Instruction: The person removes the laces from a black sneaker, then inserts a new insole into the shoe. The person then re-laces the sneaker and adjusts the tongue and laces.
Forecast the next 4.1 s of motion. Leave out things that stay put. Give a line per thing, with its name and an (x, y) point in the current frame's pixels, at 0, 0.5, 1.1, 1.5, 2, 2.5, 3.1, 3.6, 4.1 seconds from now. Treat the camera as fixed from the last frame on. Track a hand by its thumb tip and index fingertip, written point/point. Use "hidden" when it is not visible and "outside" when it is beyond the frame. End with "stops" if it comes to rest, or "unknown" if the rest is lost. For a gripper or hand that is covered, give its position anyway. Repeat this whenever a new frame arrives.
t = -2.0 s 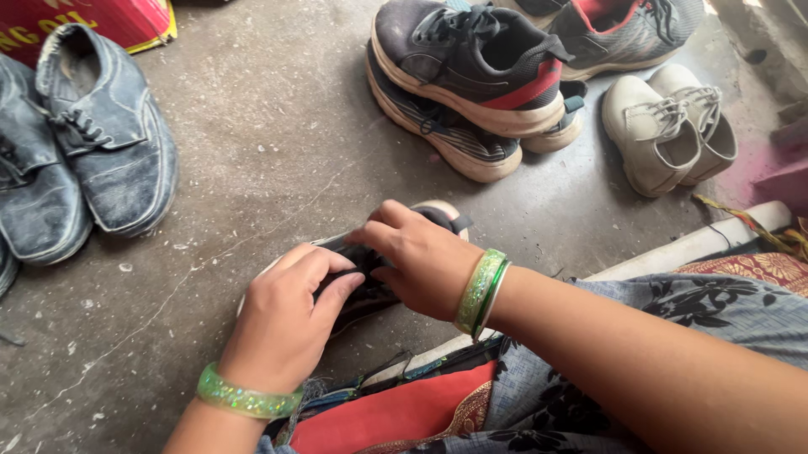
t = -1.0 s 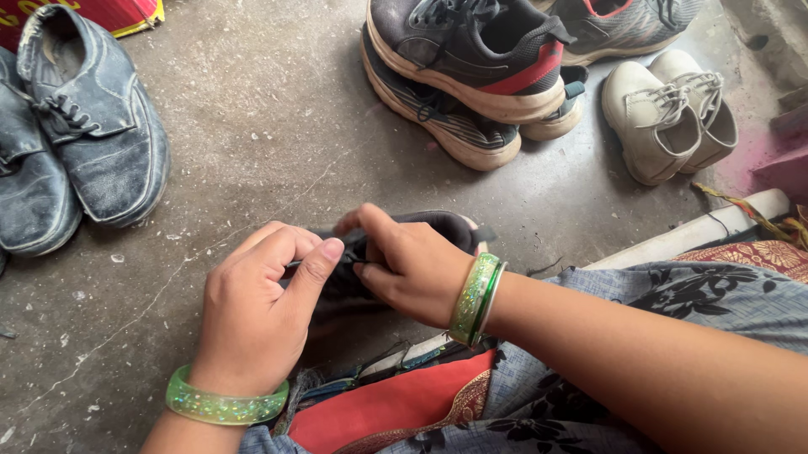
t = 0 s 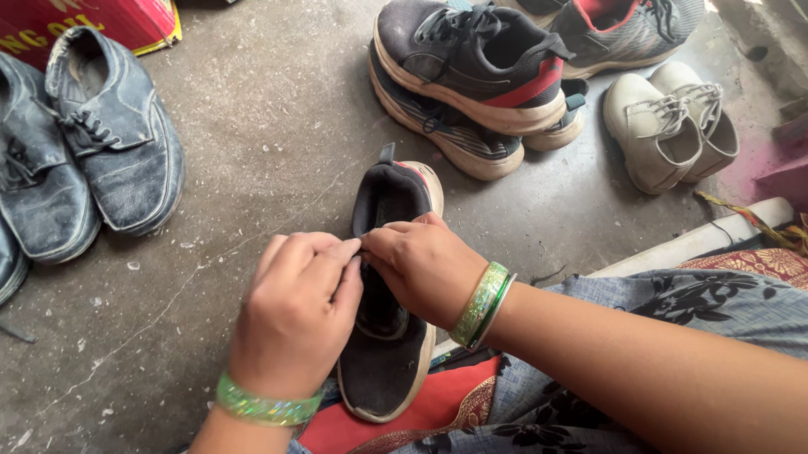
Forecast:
black sneaker with cream sole: (385, 293) (384, 303) (384, 294) (379, 296) (387, 280) (389, 284) (376, 277) (376, 279) (360, 282)
left hand: (352, 266)/(353, 245) (348, 253)/(338, 263) (351, 261)/(356, 239) (347, 252)/(351, 227) (344, 243)/(311, 220) (359, 254)/(373, 198) (331, 238)/(306, 204) (342, 249)/(356, 217) (282, 232)/(288, 211)
right hand: (370, 265)/(366, 257) (366, 265)/(358, 256) (369, 256)/(366, 253) (364, 258)/(362, 252) (363, 246)/(356, 236) (373, 256)/(368, 247) (368, 246)/(361, 239) (365, 251)/(368, 254) (368, 253)/(376, 257)

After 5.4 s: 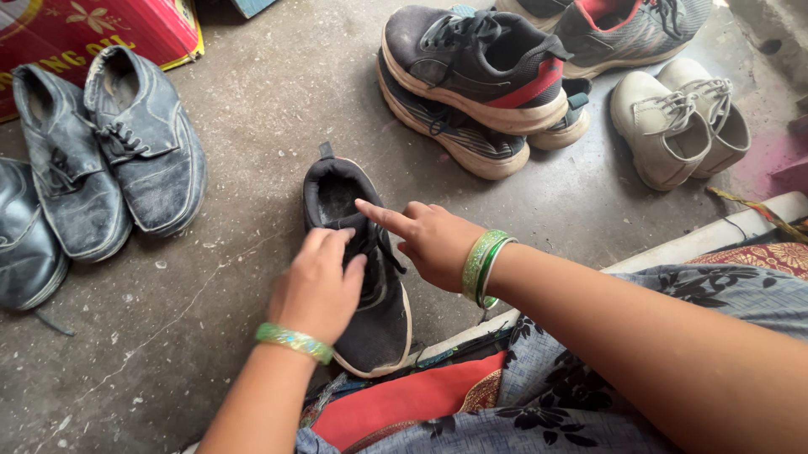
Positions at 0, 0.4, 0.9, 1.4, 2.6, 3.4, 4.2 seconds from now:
black sneaker with cream sole: (359, 262) (357, 264) (370, 272) (372, 268) (354, 234) (339, 263) (364, 243)
black shoelace: (381, 252) (379, 261) (389, 268) (394, 268) (395, 248) (380, 264) (372, 243)
left hand: (359, 257)/(348, 235) (370, 253)/(368, 244) (381, 256)/(377, 260) (388, 266)/(380, 272) (381, 249)/(367, 258) (366, 255)/(364, 273) (358, 246)/(347, 271)
right hand: (401, 248)/(360, 204) (398, 259)/(360, 209) (392, 256)/(396, 251) (398, 254)/(405, 238) (396, 229)/(387, 224) (384, 255)/(360, 244) (405, 226)/(399, 226)

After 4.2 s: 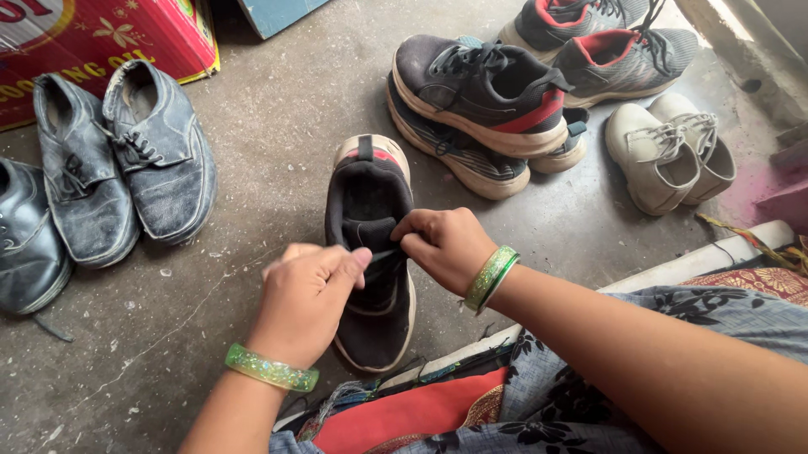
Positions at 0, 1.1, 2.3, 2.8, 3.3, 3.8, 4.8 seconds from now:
black sneaker with cream sole: (369, 256) (373, 279) (362, 256) (357, 277) (374, 237) (383, 226) (338, 269)
black shoelace: (379, 256) (354, 260) (393, 251) (364, 252) (385, 249) (382, 245) (353, 263)
left hand: (365, 259)/(353, 283) (344, 267)/(338, 259) (440, 326)/(422, 338) (391, 253)/(374, 279) (454, 306)/(424, 330) (405, 312)/(382, 327) (336, 242)/(349, 256)
right hand: (410, 240)/(403, 239) (404, 263)/(393, 234) (420, 218)/(423, 212) (393, 251)/(403, 243) (416, 210)/(431, 211) (424, 208)/(442, 205) (382, 282)/(372, 253)

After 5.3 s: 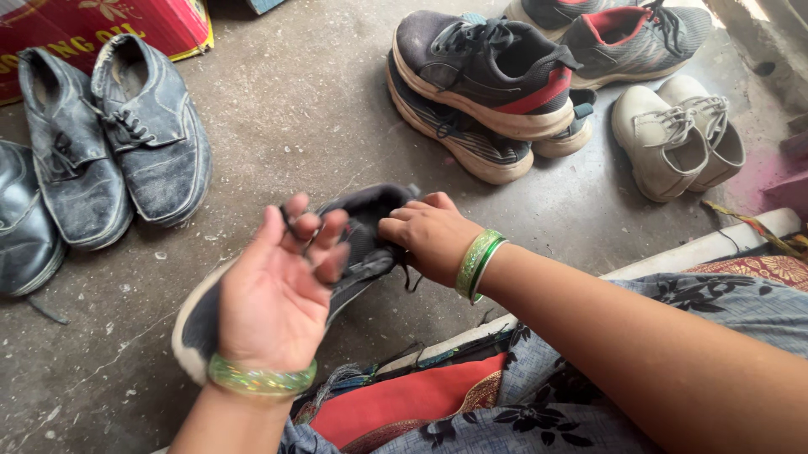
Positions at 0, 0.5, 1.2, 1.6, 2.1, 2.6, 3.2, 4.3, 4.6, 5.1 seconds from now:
black sneaker with cream sole: (326, 265) (362, 238) (358, 238) (351, 255) (348, 251) (342, 258) (370, 284) (369, 268) (377, 267) (366, 247)
black shoelace: (309, 230) (331, 216) (311, 202) (336, 248) (359, 231) (328, 244) (354, 273) (369, 245) (375, 233) (382, 221)
left hand: (277, 227)/(300, 214) (251, 205)/(306, 196) (261, 211)/(281, 188) (256, 224)/(209, 213) (360, 248)/(345, 242) (404, 244)/(383, 272) (305, 271)/(285, 278) (385, 269)/(376, 271) (382, 255)/(379, 248) (400, 253)/(380, 275)
right hand: (403, 258)/(384, 240) (422, 245)/(414, 220) (412, 258)/(414, 230) (421, 262)/(420, 241) (378, 278)/(417, 243) (401, 257)/(413, 233) (428, 299)/(416, 255) (394, 264)/(398, 239) (397, 230)/(412, 227) (399, 207)/(409, 201)

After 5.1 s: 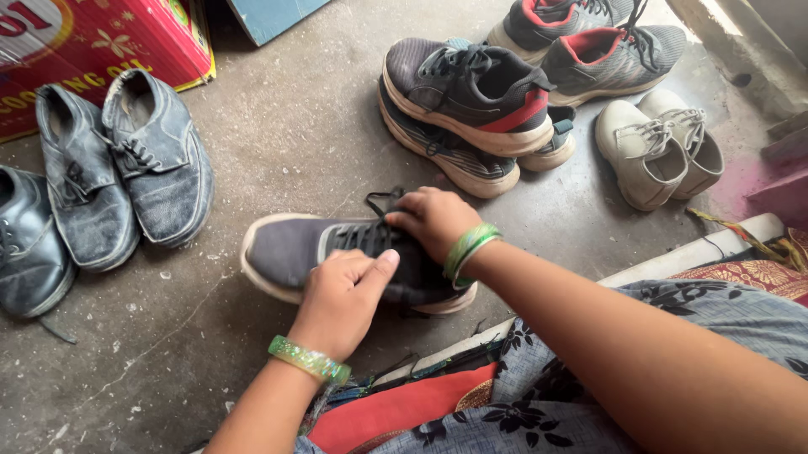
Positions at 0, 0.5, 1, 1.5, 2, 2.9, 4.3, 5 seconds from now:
black sneaker with cream sole: (359, 259) (356, 236) (363, 248) (378, 233) (387, 219) (356, 279) (409, 428) (395, 430)
black shoelace: (372, 233) (391, 243) (380, 267) (386, 261) (353, 310) (380, 312) (405, 413) (383, 434)
left hand: (389, 263)/(371, 285) (428, 322)/(407, 335) (380, 405)/(351, 403) (376, 376)/(344, 385) (338, 308)/(325, 317) (338, 263)/(336, 273) (347, 425)/(357, 441) outside/(348, 420)
right hand: (390, 219)/(400, 213) (396, 199)/(404, 201) (399, 208)/(409, 206) (412, 195)/(416, 190) (414, 187)/(422, 186) (369, 231)/(370, 219) (451, 373)/(384, 410) (452, 384)/(385, 388)

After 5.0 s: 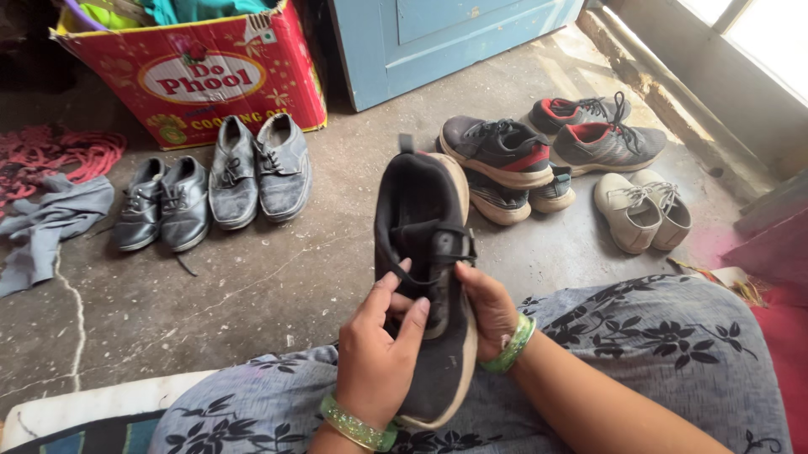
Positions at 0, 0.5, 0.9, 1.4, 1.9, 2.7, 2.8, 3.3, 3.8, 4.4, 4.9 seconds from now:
black sneaker with cream sole: (427, 284) (404, 299) (399, 311) (394, 311) (394, 315) (400, 306) (397, 312) (402, 304) (404, 300) (417, 292) (423, 292)
black shoelace: (423, 267) (404, 264) (399, 280) (397, 272) (388, 278) (410, 295) (409, 295) (421, 291) (420, 287) (425, 302) (426, 299)
left hand: (423, 302)/(404, 261) (397, 285)/(369, 285) (403, 300)/(374, 316) (401, 304)/(394, 320) (414, 293)/(408, 310) (408, 324)/(403, 329) (407, 318)/(405, 337) (427, 321)/(426, 347) (437, 317)/(437, 327) (429, 332)/(419, 345) (403, 327)/(412, 360)
right hand: (463, 269)/(421, 276) (413, 277)/(389, 287) (405, 282)/(384, 284) (416, 278)/(405, 279) (394, 326)/(405, 249) (406, 324)/(423, 255) (401, 328)/(413, 256) (420, 317)/(427, 251) (421, 312)/(428, 246) (405, 309)/(447, 239) (411, 310)/(458, 245)

